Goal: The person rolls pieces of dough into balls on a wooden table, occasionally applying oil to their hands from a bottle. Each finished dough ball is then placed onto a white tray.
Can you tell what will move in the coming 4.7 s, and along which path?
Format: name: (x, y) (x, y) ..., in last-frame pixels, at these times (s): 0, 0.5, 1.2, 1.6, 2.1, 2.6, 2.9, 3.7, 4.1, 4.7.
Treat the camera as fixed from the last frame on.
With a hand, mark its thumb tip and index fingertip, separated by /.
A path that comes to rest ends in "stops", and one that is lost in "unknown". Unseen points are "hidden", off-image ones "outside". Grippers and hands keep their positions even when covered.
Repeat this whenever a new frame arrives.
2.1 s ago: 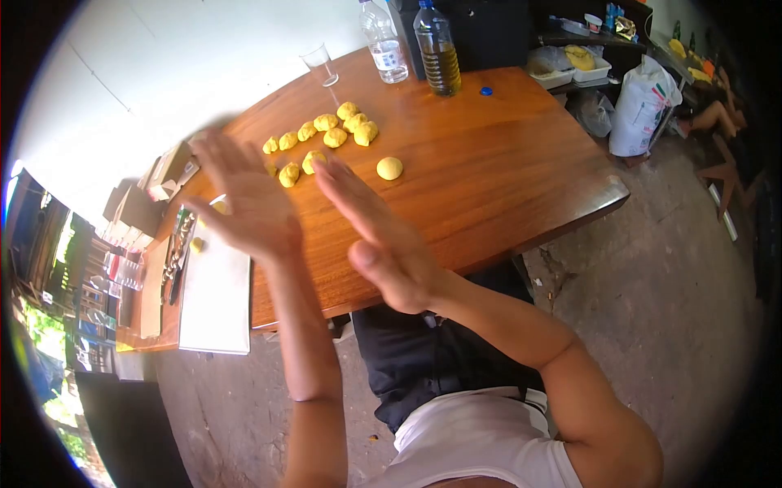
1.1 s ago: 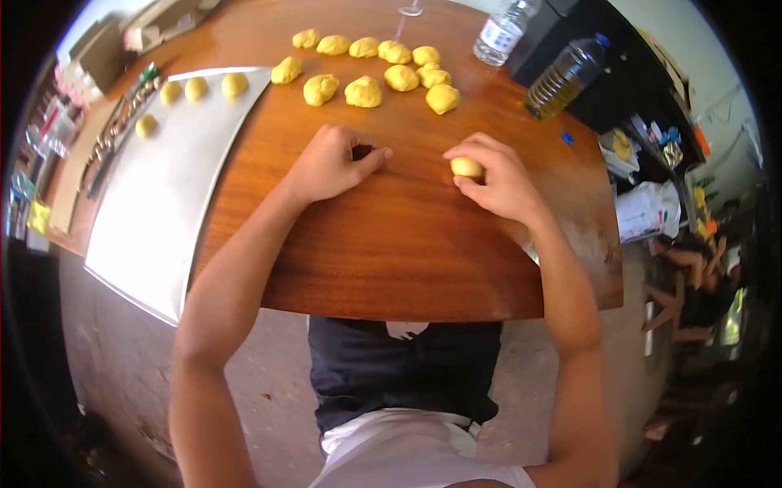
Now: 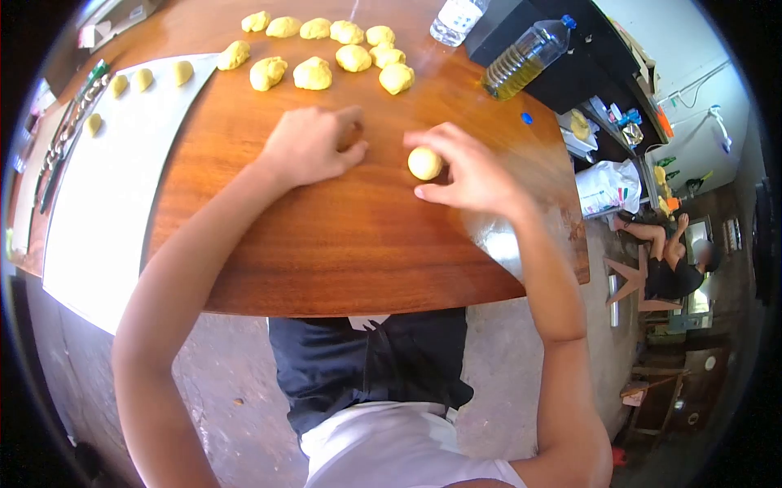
smooth yellow dough ball: (425, 162) (446, 153) (417, 170) stops
right hand: (423, 188)/(411, 141) (447, 170)/(434, 121) (475, 157)/(451, 156) (488, 150)/(473, 130) (535, 240)/(517, 195) (523, 266)/(492, 236) (527, 281)/(499, 260) (552, 204)/(522, 166) (557, 201)/(530, 163) (531, 185)/(519, 147)

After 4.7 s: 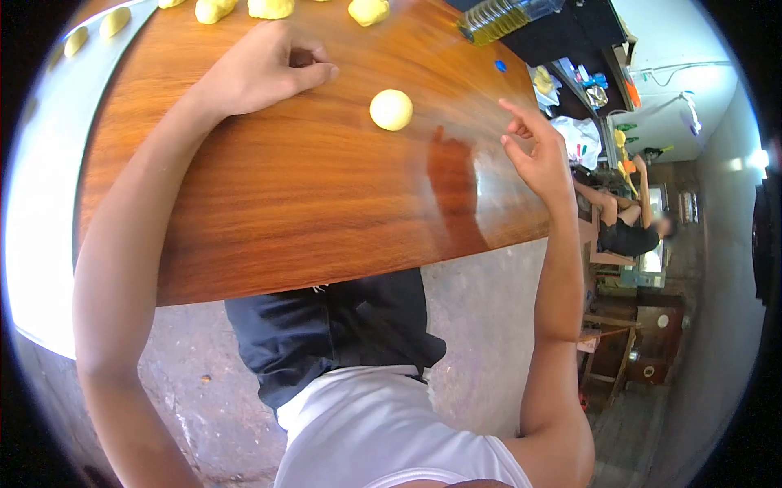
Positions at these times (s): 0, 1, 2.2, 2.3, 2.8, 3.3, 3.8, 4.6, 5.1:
smooth yellow dough ball: (391, 110) (395, 97) (397, 130) (397, 125) (389, 110) (386, 91) (387, 97) (417, 113) (400, 85)
left hand: (327, 72)/(312, 74) (326, 66)/(314, 73) (320, 76)/(315, 73) (321, 77)/(316, 73) (323, 78)/(320, 74) (339, 68)/(304, 81) (335, 69)/(298, 80) (342, 65)/(306, 79) (337, 72)/(307, 80)
right hand: (512, 135)/(503, 95) (385, 120)/(386, 83) (372, 141)/(355, 122) (369, 134)/(351, 112) (363, 115)/(357, 83) (359, 89)/(367, 61) (353, 97)/(355, 70) (392, 110)/(397, 86) (365, 82)/(377, 57)

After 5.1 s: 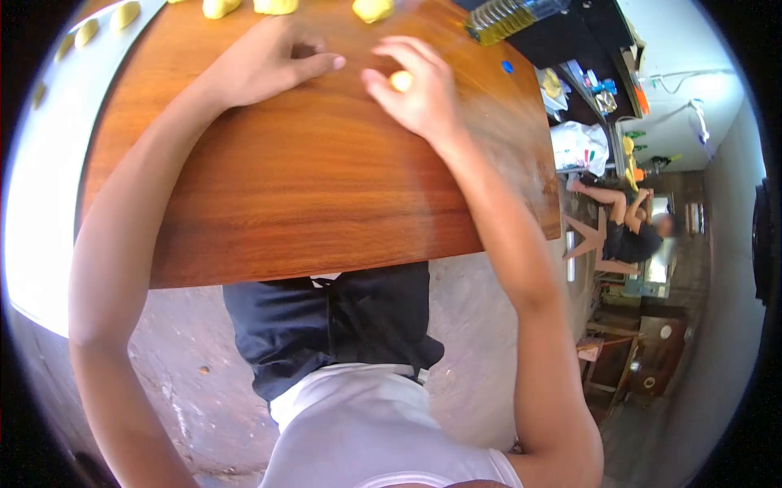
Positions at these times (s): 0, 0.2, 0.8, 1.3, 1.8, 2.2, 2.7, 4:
smooth yellow dough ball: (402, 81) (381, 121) (415, 115) (417, 97) (402, 79) (420, 94) (397, 87) (401, 82)
left hand: (338, 66)/(309, 73) (335, 61)/(306, 70) (334, 65)/(316, 70) (340, 66)/(321, 71) (330, 62)/(312, 70) (326, 54)/(311, 60) stops
right hand: (367, 76)/(379, 52) (351, 148)/(352, 122) (383, 117)/(391, 93) (389, 91)/(400, 67) (370, 70)/(383, 47) (389, 87)/(403, 77) (356, 95)/(373, 71) (367, 85)/(386, 69)

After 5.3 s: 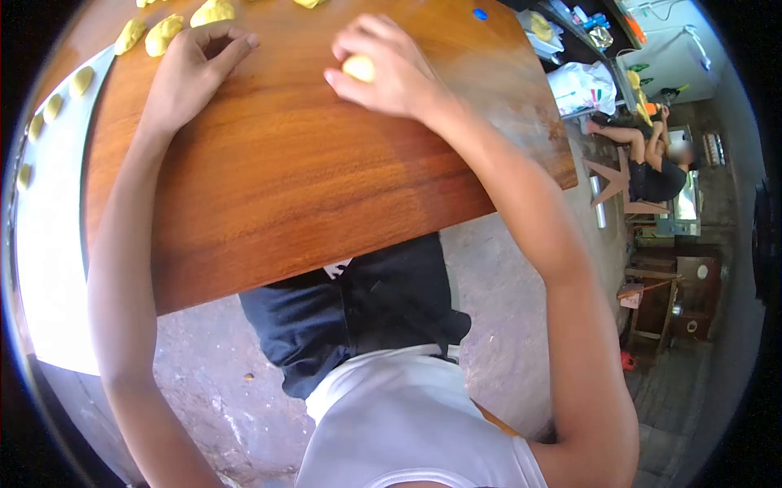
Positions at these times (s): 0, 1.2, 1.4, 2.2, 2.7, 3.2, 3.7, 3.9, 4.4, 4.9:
smooth yellow dough ball: (359, 68) (394, 95) (324, 67) hidden hidden hidden (349, 92) (352, 59) (345, 62) (318, 75)
left hand: (253, 42)/(245, 50) (246, 45)/(240, 60) (240, 49)/(238, 52) (262, 40)/(256, 49) (250, 48)/(242, 62) (252, 54)/(249, 55) (255, 56)/(249, 58) stops
right hand: (331, 76)/(342, 58) (354, 108)/(364, 83) (286, 90)/(292, 66) (291, 68)/(300, 49) (274, 73)/(291, 63) (284, 135)/(292, 114) (321, 136)/(324, 111) (316, 65)/(321, 43) (305, 63)/(315, 48) (271, 88)/(277, 65)

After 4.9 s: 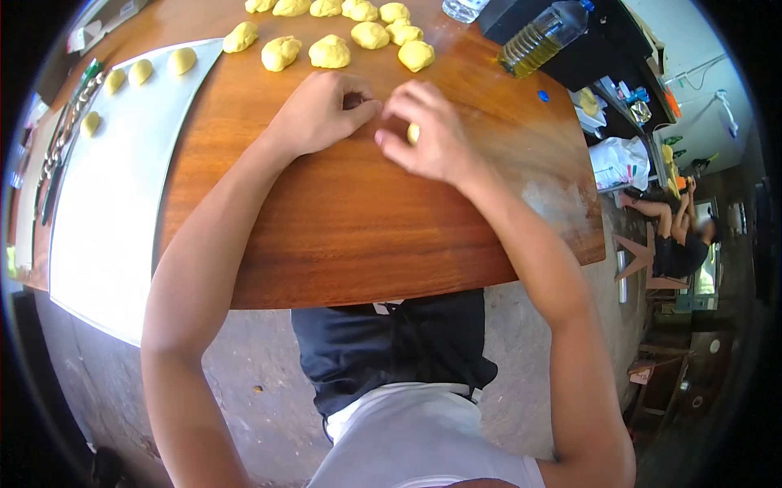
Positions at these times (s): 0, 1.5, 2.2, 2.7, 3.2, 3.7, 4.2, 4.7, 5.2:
smooth yellow dough ball: (414, 133) (386, 135) (386, 135) (412, 142) (449, 148) stops
left hand: (377, 109)/(366, 108) (404, 136)/(401, 105) (476, 152)/(479, 92) (443, 171)/(453, 109) (443, 169)/(445, 97) (520, 127)/(520, 45) (534, 115)/(504, 20) (444, 168)/(455, 83) (431, 171)/(483, 154)
right hand: (382, 137)/(391, 119) (478, 89)/(475, 89) (477, 93)/(475, 96) (475, 91)/(473, 93) (477, 96)/(476, 97) (478, 100)/(475, 100) (480, 98)/(477, 101) (477, 100)/(476, 101) (473, 96)/(472, 101)

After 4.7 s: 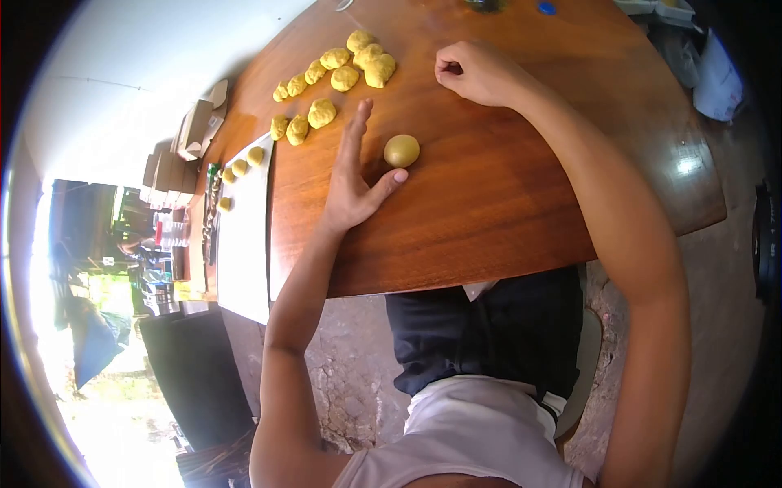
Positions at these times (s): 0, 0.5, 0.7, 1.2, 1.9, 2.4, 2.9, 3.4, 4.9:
smooth yellow dough ball: (401, 151) (395, 156) (405, 160) (394, 163) (408, 163) (406, 164) (393, 186) (392, 178) (411, 152)
left hand: (408, 170)/(362, 100) (394, 180)/(426, 143) (398, 178)/(426, 154) (402, 186)/(414, 145) (427, 159)/(421, 153) (421, 160)/(410, 152) (418, 192)/(408, 167) (410, 170)/(397, 157) (423, 139)/(417, 126)

